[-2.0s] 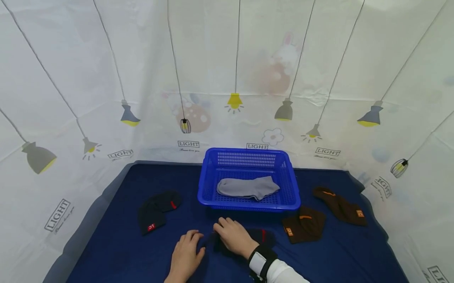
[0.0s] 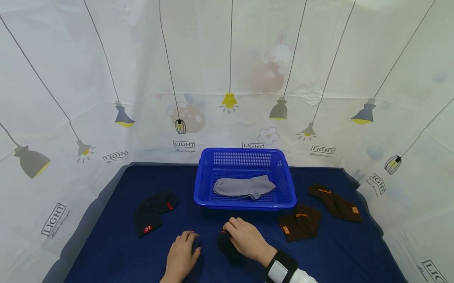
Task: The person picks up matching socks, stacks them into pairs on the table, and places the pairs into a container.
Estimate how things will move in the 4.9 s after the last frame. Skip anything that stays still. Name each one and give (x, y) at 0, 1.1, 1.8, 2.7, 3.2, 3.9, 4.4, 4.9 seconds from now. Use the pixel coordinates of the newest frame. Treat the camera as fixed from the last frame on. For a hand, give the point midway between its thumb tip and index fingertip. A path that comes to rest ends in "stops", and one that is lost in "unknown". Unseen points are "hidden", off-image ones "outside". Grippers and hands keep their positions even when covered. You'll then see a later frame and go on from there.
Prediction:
dark navy sock with red logo: (230, 247) (243, 247) (249, 247) (240, 245) (239, 245) (239, 245) (243, 246) (243, 246)
left hand: (201, 238) (223, 236) (222, 237) (205, 233) (211, 240) (212, 239) stops
right hand: (227, 229) (261, 231) (275, 236) (274, 233) (263, 236) (265, 238) (269, 238) (270, 239)

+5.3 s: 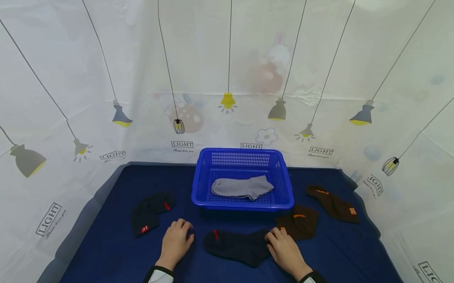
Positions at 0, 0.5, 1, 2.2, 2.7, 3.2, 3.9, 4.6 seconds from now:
dark navy sock with red logo: (150, 213) (150, 213) (152, 206) (154, 207) (155, 208) (152, 210) (164, 218) (179, 225)
left hand: (195, 228) (174, 218) (158, 212) (155, 214) (154, 217) (151, 213) (169, 228) (187, 236)

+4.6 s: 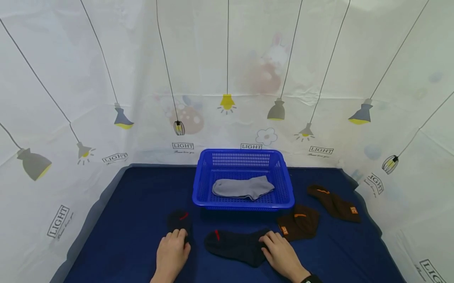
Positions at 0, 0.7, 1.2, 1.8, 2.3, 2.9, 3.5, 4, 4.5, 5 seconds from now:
dark navy sock with red logo: (180, 225) (203, 223) (208, 224) (215, 227) (213, 226) (222, 235) (219, 233) (219, 232) (220, 233) (231, 236)
left hand: (188, 236) (213, 236) (231, 231) (242, 227) (236, 225) (210, 218) (207, 218) (207, 220) stops
right hand: (260, 241) (259, 241) (259, 241) (258, 241) (256, 241) (245, 243) (235, 244) (233, 246) (237, 244) (256, 236)

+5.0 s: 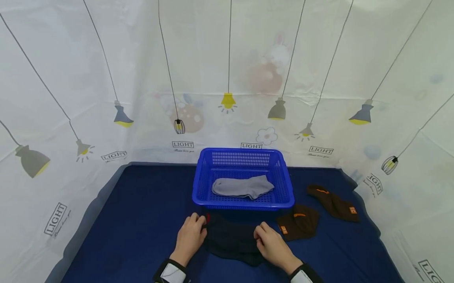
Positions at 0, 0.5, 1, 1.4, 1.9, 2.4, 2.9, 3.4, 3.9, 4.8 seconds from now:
dark navy sock with red logo: (231, 235) (242, 240) (243, 242) (241, 244) (240, 245) (239, 244) (242, 243) (241, 245) stops
left hand: (206, 223) (216, 234) (217, 238) (214, 236) (212, 237) (209, 237) (210, 238) (211, 238) (211, 237) (208, 235)
right hand: (256, 235) (268, 234) (268, 234) (267, 236) (266, 241) (267, 239) (274, 237) (271, 239) (268, 235) (266, 237)

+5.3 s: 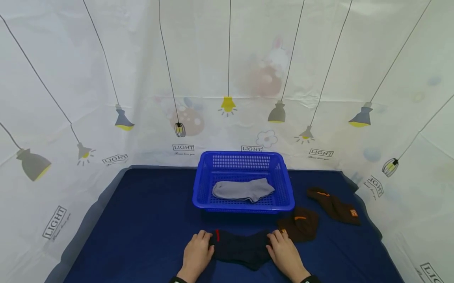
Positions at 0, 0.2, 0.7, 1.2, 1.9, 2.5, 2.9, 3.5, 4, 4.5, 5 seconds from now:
dark navy sock with red logo: (240, 249) (241, 249) (241, 249) (241, 249) (241, 248) (243, 242) (244, 233) (244, 218) (243, 205) (243, 196) (244, 187)
left hand: (214, 236) (214, 238) (215, 239) (215, 239) (215, 238) (215, 231) (215, 223) (214, 207) (213, 196) (215, 188) (218, 177)
right hand: (266, 237) (266, 238) (266, 239) (266, 241) (267, 240) (270, 233) (272, 225) (273, 208) (270, 197) (269, 188) (269, 179)

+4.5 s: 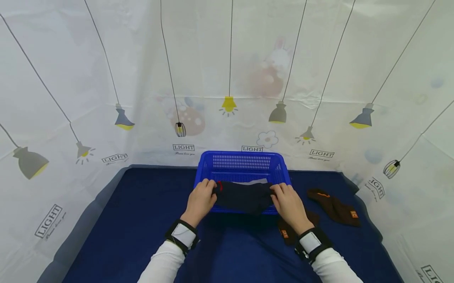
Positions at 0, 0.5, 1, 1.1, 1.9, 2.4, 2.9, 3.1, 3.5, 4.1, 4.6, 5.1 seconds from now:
dark navy sock with red logo: (243, 197) (245, 187) (244, 182) (243, 182) (244, 184) (245, 187) (246, 190) (246, 191) (245, 192) stops
left hand: (215, 188) (218, 178) (220, 173) (220, 172) (224, 171) (226, 171) (226, 175) (225, 175) (224, 177) (227, 186) (227, 190) (226, 185)
right hand: (270, 189) (269, 180) (265, 175) (265, 174) (262, 174) (262, 176) (263, 179) (264, 182) (262, 184) (255, 191) (255, 192) (257, 186)

